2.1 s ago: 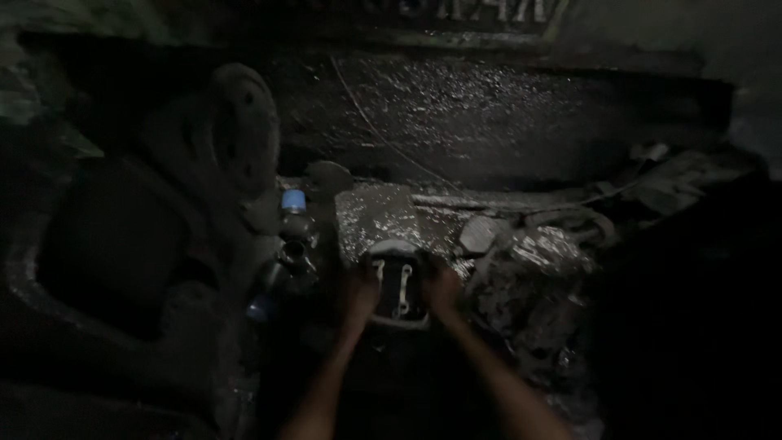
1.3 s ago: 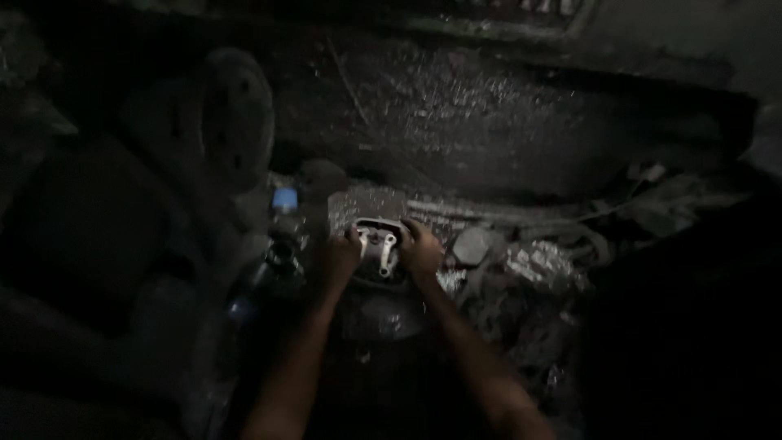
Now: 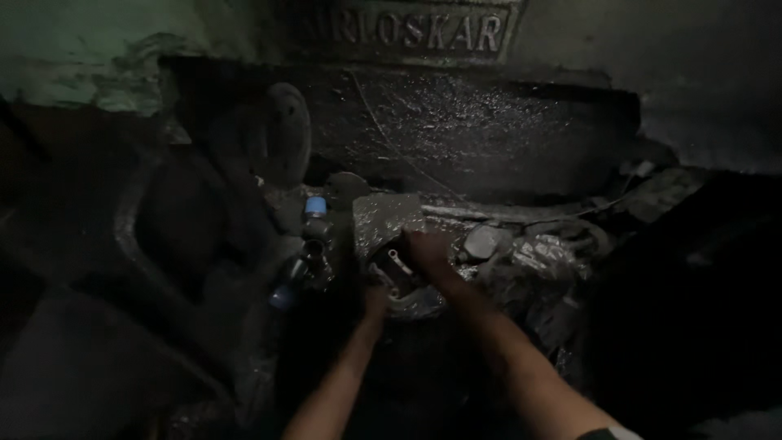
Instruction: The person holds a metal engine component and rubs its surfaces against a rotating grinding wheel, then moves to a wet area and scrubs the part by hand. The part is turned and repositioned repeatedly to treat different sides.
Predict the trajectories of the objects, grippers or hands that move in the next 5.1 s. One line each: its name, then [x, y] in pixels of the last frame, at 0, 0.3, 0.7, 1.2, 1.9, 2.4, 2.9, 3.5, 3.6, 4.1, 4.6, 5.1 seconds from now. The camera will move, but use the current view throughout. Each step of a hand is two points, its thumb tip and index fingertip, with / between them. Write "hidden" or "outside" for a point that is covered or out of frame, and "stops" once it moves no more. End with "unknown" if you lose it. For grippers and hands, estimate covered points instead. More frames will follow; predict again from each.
metal engine cylinder head: [396, 271] [403, 275] [409, 262] [408, 257] [401, 250] [400, 238] [397, 237] [397, 237] [398, 252] [397, 243] stops
left hand: [393, 266]/[387, 268] [398, 263]/[390, 259] [403, 245]/[406, 224] [401, 232]/[394, 232] [394, 236]/[391, 224] [392, 219]/[388, 204] [391, 220]/[385, 215] [387, 216]/[383, 207] [389, 232]/[385, 230] [384, 218]/[380, 218] [382, 212]/[376, 211] [387, 216]/[380, 207]
right hand: [395, 242]/[404, 228] [400, 244]/[411, 236] [407, 233]/[417, 228] [407, 226]/[422, 226] [402, 233]/[415, 231] [409, 220]/[418, 214] [410, 214]/[415, 209] [411, 218]/[414, 209] [408, 234]/[415, 228] [412, 224]/[415, 214] [408, 222]/[410, 212] [406, 220]/[411, 212]

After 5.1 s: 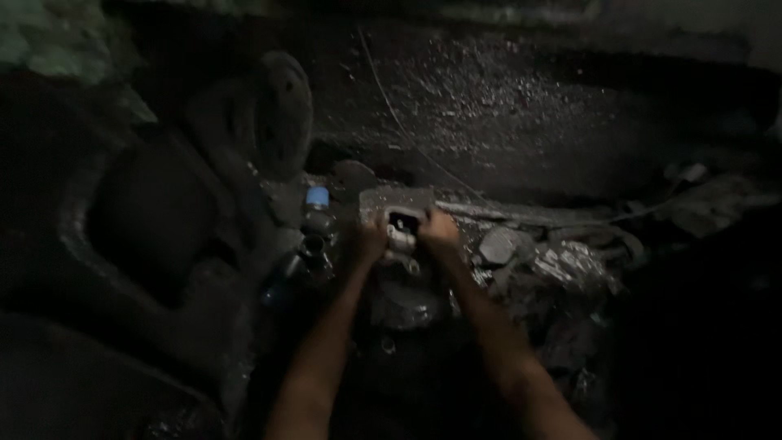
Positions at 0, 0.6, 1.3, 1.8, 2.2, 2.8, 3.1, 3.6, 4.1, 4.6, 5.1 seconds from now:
metal engine cylinder head: [403, 238] [402, 232] [407, 283] [404, 256] [404, 234] [403, 234] [411, 298] [413, 296] [412, 283] [407, 251] [406, 235]
left hand: [396, 213]/[388, 202] [385, 217]/[381, 207] [391, 250]/[385, 239] [389, 236]/[377, 221] [394, 212]/[392, 199] [390, 204]/[385, 202] [398, 271]/[391, 245] [391, 262]/[387, 246] [393, 256]/[393, 236] [393, 242]/[385, 226] [389, 202]/[377, 190]
right hand: [417, 218]/[423, 209] [413, 212]/[416, 202] [419, 248]/[423, 249] [409, 236]/[415, 222] [417, 219]/[425, 209] [414, 212]/[420, 201] [422, 267]/[424, 254] [421, 267]/[430, 253] [423, 258]/[428, 249] [419, 233]/[423, 215] [422, 213]/[426, 198]

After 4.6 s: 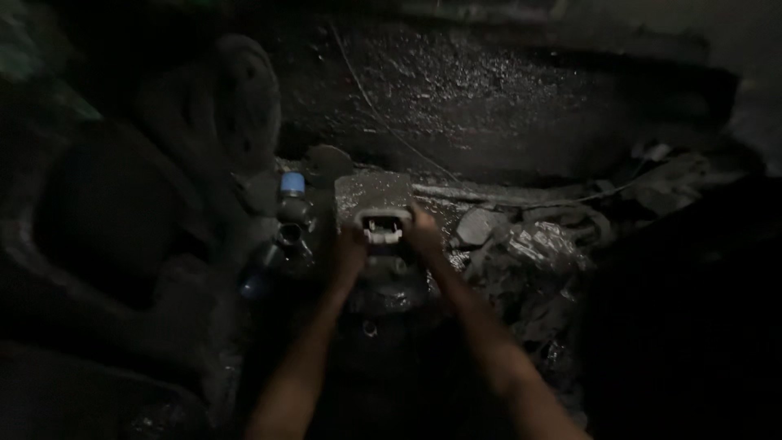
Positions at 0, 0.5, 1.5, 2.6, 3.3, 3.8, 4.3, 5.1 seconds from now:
metal engine cylinder head: [385, 240] [383, 225] [403, 256] [403, 256] [403, 256] [403, 256] [403, 256] [396, 267]
left hand: [372, 228]/[364, 211] [366, 188]/[354, 176] [352, 238]/[344, 231] outside outside outside [464, 270]/[467, 246] [382, 242]/[368, 225]
right hand: [397, 218]/[401, 200] [400, 198]/[404, 182] [443, 228]/[448, 216] [438, 222]/[435, 218] [431, 216]/[430, 208] [437, 207]/[438, 201] [422, 226]/[434, 208] [417, 242]/[430, 230]

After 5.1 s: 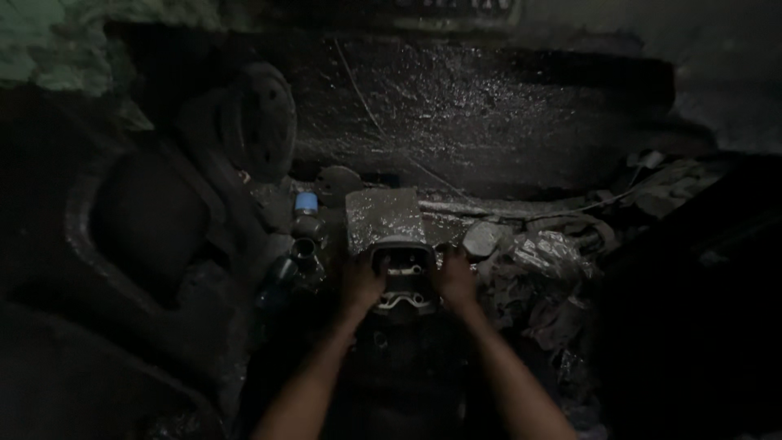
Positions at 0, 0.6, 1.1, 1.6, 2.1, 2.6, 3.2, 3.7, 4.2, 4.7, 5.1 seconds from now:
metal engine cylinder head: [404, 277] [399, 245] [406, 234] [410, 232] [410, 246] [411, 259] [411, 242] [413, 255] [415, 277] [414, 292] [420, 280]
left hand: [390, 252]/[377, 238] [378, 221]/[380, 214] [387, 206]/[387, 198] [391, 202]/[391, 194] [389, 216]/[392, 212] [388, 233]/[393, 223] [391, 214]/[395, 208] [393, 222]/[395, 213] [394, 240]/[397, 233] [398, 250]/[399, 236] [397, 238]/[403, 228]
right hand: [423, 253]/[436, 242] [414, 219]/[416, 208] [415, 203]/[421, 190] [418, 201]/[418, 190] [420, 211]/[420, 205] [425, 223]/[425, 221] [427, 215]/[426, 212] [427, 221]/[431, 212] [430, 244]/[431, 236] [432, 251]/[430, 254] [433, 247]/[433, 237]

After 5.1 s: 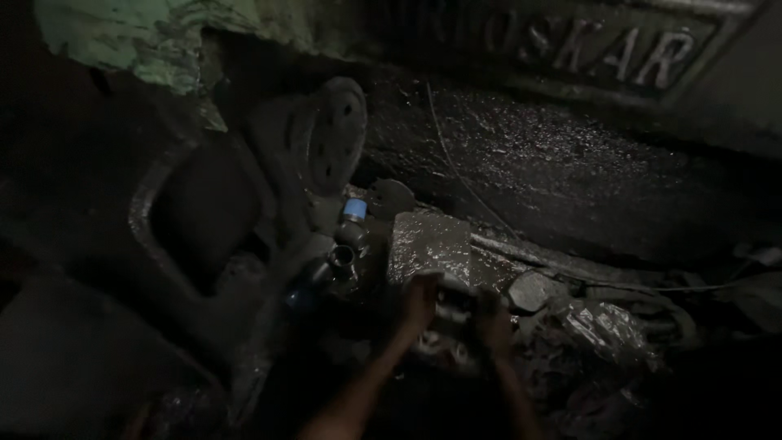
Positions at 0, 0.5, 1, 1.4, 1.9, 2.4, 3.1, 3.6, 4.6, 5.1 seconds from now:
metal engine cylinder head: [452, 321] [451, 299] [449, 281] [453, 274] [445, 286] [443, 308] [450, 269] [448, 276] [443, 321] [439, 337]
left hand: [437, 272]/[446, 261] [436, 266]/[444, 260] [439, 253]/[441, 241] [441, 242]/[444, 232] [436, 254]/[439, 243] [433, 267]/[439, 256] [437, 233]/[438, 225] [435, 243]/[440, 238] [432, 275]/[437, 264] [430, 285]/[440, 274]
right hand: [474, 288]/[476, 277] [473, 275]/[473, 267] [474, 258]/[480, 250] [474, 248]/[482, 242] [467, 263]/[476, 253] [467, 275]/[478, 268] [474, 247]/[482, 241] [471, 254]/[478, 245] [464, 287]/[473, 271] [467, 293]/[472, 287]

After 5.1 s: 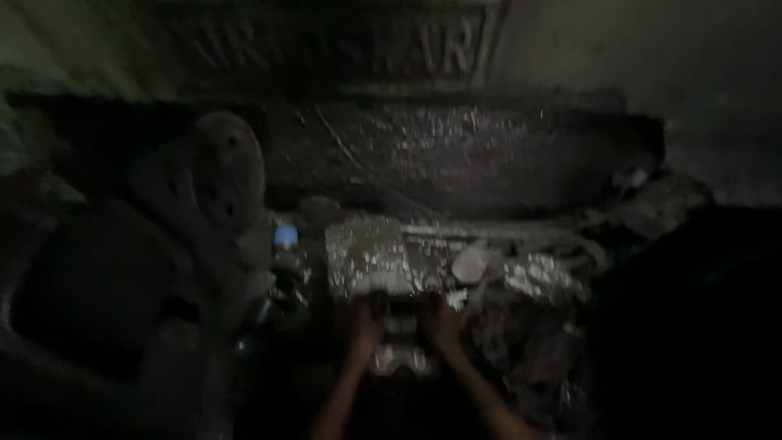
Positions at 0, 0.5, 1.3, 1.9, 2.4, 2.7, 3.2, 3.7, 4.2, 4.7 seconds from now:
metal engine cylinder head: [401, 334] [405, 342] [400, 270] [396, 267] [398, 277] [404, 333] [402, 298] [403, 274] [404, 262] [397, 270]
left hand: [378, 287]/[385, 273] [381, 297]/[387, 285] [377, 250]/[380, 243] [373, 245]/[376, 240] [377, 248]/[376, 240] [379, 294]/[382, 281] [381, 275]/[382, 265] [384, 264]/[382, 245] [378, 239]/[383, 232] [372, 248]/[375, 242]
right hand: [416, 284]/[419, 276] [416, 294]/[419, 281] [411, 242]/[419, 229] [411, 241]/[418, 226] [413, 251]/[418, 238] [417, 290]/[421, 274] [416, 269]/[423, 252] [414, 249]/[421, 233] [418, 240]/[422, 227] [412, 244]/[413, 231]

